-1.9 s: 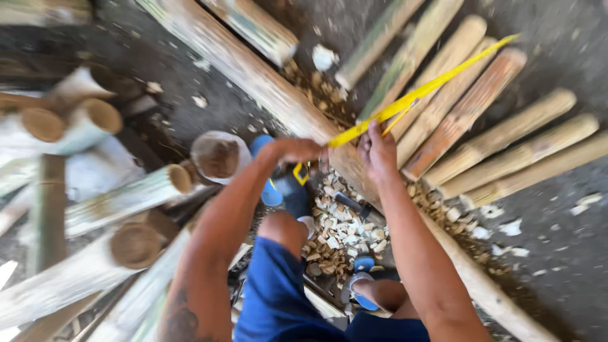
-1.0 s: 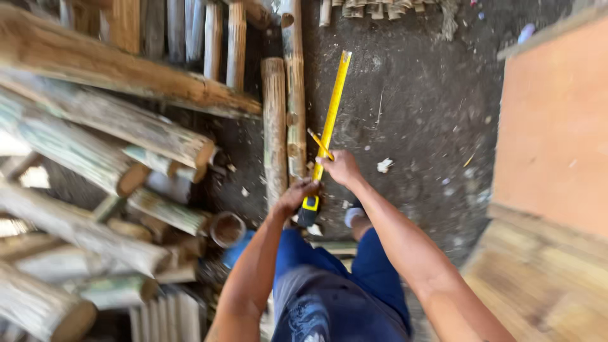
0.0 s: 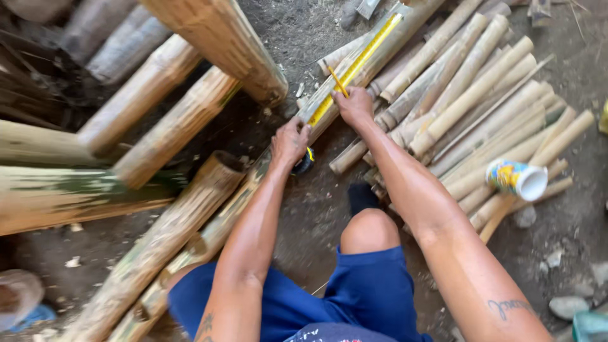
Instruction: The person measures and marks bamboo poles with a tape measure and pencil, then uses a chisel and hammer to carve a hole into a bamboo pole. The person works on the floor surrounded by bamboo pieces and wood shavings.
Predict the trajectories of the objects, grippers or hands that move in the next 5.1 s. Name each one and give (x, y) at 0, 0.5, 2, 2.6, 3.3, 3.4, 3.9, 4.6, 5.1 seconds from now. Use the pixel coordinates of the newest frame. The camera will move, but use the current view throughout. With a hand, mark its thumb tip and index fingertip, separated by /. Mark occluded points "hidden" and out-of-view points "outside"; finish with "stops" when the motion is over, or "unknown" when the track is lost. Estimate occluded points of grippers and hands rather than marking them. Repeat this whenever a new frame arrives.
yellow and black tape measure: (303, 159) (307, 135) (251, 190) (221, 239) (216, 244) (215, 257) outside outside outside
yellow pencil: (337, 81) (344, 50) (309, 76) (290, 99) (295, 81) (295, 73) (163, 228) outside outside
left hand: (309, 125)/(304, 123) (310, 103)/(302, 102) (265, 155)/(258, 157) (217, 215)/(211, 219) (202, 232)/(199, 238) (206, 236)/(199, 250) outside outside outside
right hand: (332, 92)/(340, 99) (342, 65)/(351, 71) (321, 79)/(325, 74) (301, 107)/(302, 103) (310, 92)/(311, 87) (307, 87)/(309, 85) (178, 253)/(164, 232) outside outside

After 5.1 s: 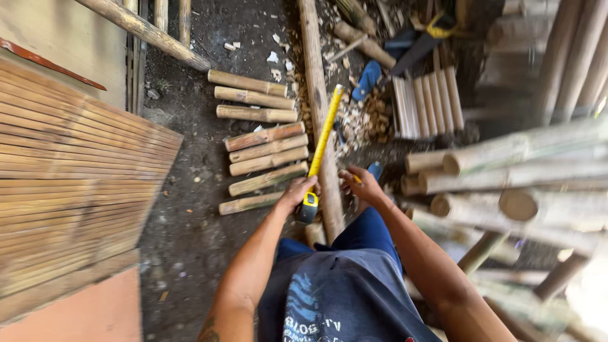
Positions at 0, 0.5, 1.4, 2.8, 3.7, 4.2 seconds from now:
yellow and black tape measure: (308, 207) (329, 163) (349, 108) (320, 125) (323, 149) (333, 143)
yellow pencil: (356, 178) (367, 103) (342, 82) (316, 81) (317, 102) (313, 58)
long pale bamboo pole: (318, 114) (318, 114) (318, 114) (314, 111) (311, 140) (311, 140)
left hand: (317, 175)/(320, 187) (320, 135)/(327, 147) (330, 101)/(338, 102) (308, 113)/(310, 118) (311, 136)/(316, 143) (320, 131)/(318, 138)
right hand: (342, 172)/(340, 177) (353, 102)/(354, 108) (339, 85)/(333, 87) (325, 84)/(305, 87) (320, 107)/(305, 107) (308, 63)/(306, 63)

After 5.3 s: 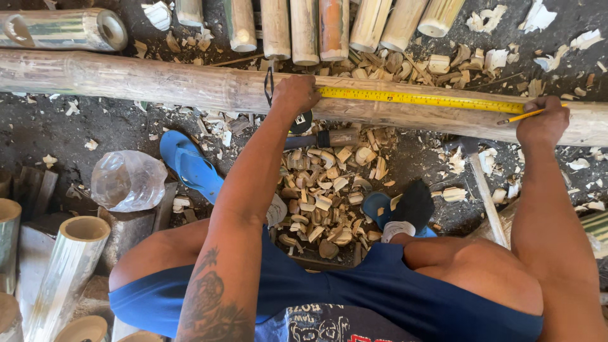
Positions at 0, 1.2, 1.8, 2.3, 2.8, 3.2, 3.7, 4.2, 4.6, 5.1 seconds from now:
yellow and black tape measure: (300, 121) (286, 115) (287, 115) (287, 115) (296, 113) (290, 116) (297, 117) (403, 133) (450, 137) (462, 142)
yellow pencil: (522, 117) (605, 119) (583, 102) (584, 94) (583, 101) (578, 104) (580, 147) outside outside outside
left hand: (319, 96)/(311, 88) (312, 98)/(298, 90) (311, 98)/(297, 90) (313, 98)/(299, 90) (317, 97)/(302, 86) (314, 98)/(298, 87) (326, 98)/(314, 90) (459, 120)/(434, 124) (504, 110)/(490, 104) (511, 114)/(485, 108)
right hand: (536, 108)/(535, 107) (559, 114)/(560, 115) (536, 106)/(540, 105) (531, 103)/(538, 104) (533, 111)/(537, 113) (530, 111)/(535, 113) (542, 129)/(546, 125) (586, 125)/(569, 130) (605, 119)/(591, 126) outside/(602, 124)

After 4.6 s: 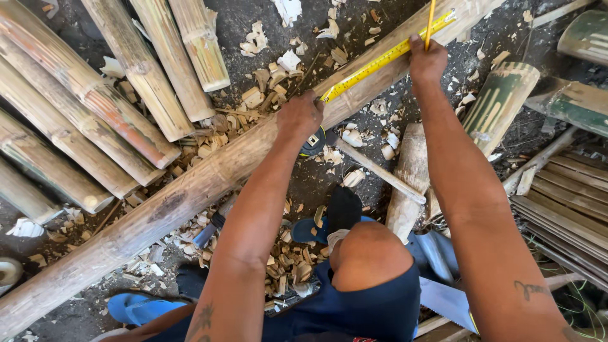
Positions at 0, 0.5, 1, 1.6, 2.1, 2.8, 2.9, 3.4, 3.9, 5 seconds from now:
yellow and black tape measure: (313, 141) (324, 138) (325, 137) (322, 138) (318, 138) (320, 135) stops
yellow pencil: (429, 23) (434, 26) (436, 24) (510, 24) outside outside outside (435, 30) (432, 43) (437, 36)
left hand: (322, 102)/(312, 100) (333, 97)/(315, 102) (334, 96)/(316, 102) (332, 101)/(313, 106) (329, 101)/(310, 114) (331, 99)/(312, 107) (332, 100)/(312, 107) (333, 100)/(313, 110) (333, 100)/(313, 107) (330, 95)/(314, 109)
right hand: (414, 36)/(410, 46) (422, 27)/(415, 39) (424, 24)/(417, 36) (485, 15)/(464, 31) (453, 4)/(463, 4) outside/(466, 0) outside (405, 52)/(405, 46) (406, 55)/(411, 54) (405, 54)/(409, 55)

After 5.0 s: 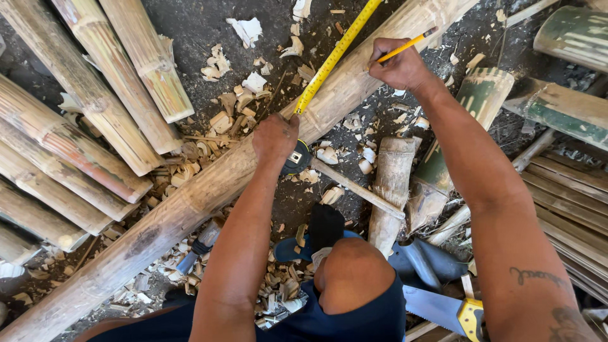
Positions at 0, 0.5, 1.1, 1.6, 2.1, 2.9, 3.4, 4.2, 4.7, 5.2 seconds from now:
yellow and black tape measure: (295, 157) (295, 156) (293, 158) (240, 215) (146, 271) (159, 269) (162, 267) (162, 263) (90, 305) (123, 285)
yellow pencil: (404, 47) (388, 54) (339, 93) (287, 111) (182, 212) (200, 207) (191, 194) (173, 195) (105, 264) (150, 235)
long pale bamboo pole: (228, 176) (228, 176) (228, 176) (228, 176) (228, 176) (228, 176) (228, 176) (228, 176) (204, 187) (233, 172)
left hand: (298, 116)/(284, 130) (294, 114)/(281, 124) (286, 118)/(283, 132) (232, 182)/(232, 186) (111, 248)/(121, 255) (132, 243)/(137, 252) (135, 242)/(138, 251) (135, 240)/(139, 249) (47, 286)/(64, 289) (101, 254)/(110, 257)
right hand: (372, 66)/(377, 67) (352, 72)/(355, 67) (321, 104)/(326, 104) (273, 123)/(284, 136) (170, 223)/(166, 222) (187, 212)/(189, 211) (180, 203)/(182, 203) (158, 202)/(164, 202) (124, 268)/(82, 262) (176, 245)/(129, 229)

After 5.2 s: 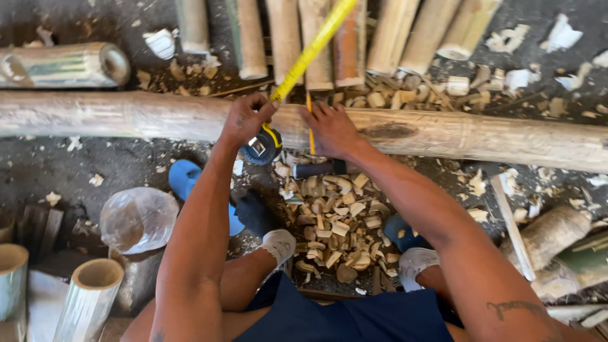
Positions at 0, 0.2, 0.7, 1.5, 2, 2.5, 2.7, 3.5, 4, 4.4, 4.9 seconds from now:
yellow and black tape measure: (261, 144) (297, 148) (343, 143) (338, 138) (357, 152) (347, 145) (335, 150) (300, 153) (300, 148) stops
yellow pencil: (310, 123) (377, 131) (585, 142) (487, 133) (538, 151) (544, 145) (527, 138) (533, 137) (548, 139) (542, 141) (554, 150)
long pale bamboo pole: (366, 130) (424, 131) (429, 132) (416, 132) (420, 125) stops
left hand: (276, 105)/(270, 113) (326, 116)/(315, 122) (383, 113)/(375, 107) (377, 112)/(364, 112) (396, 129)/(392, 118) (389, 129)/(383, 119) (375, 133)/(369, 126) (325, 127)/(311, 120) (319, 125)/(303, 119) (309, 123)/(296, 118) (309, 123)/(298, 113)
right hand: (316, 149)/(303, 105) (384, 153)/(369, 110) (562, 167)/(584, 120) (469, 169)/(475, 110) (549, 134)/(551, 119) (531, 133)/(531, 129) (517, 132)/(520, 127) (525, 123)/(527, 120) (537, 127)/(536, 122) (533, 126)/(538, 123) (560, 124)/(550, 121)

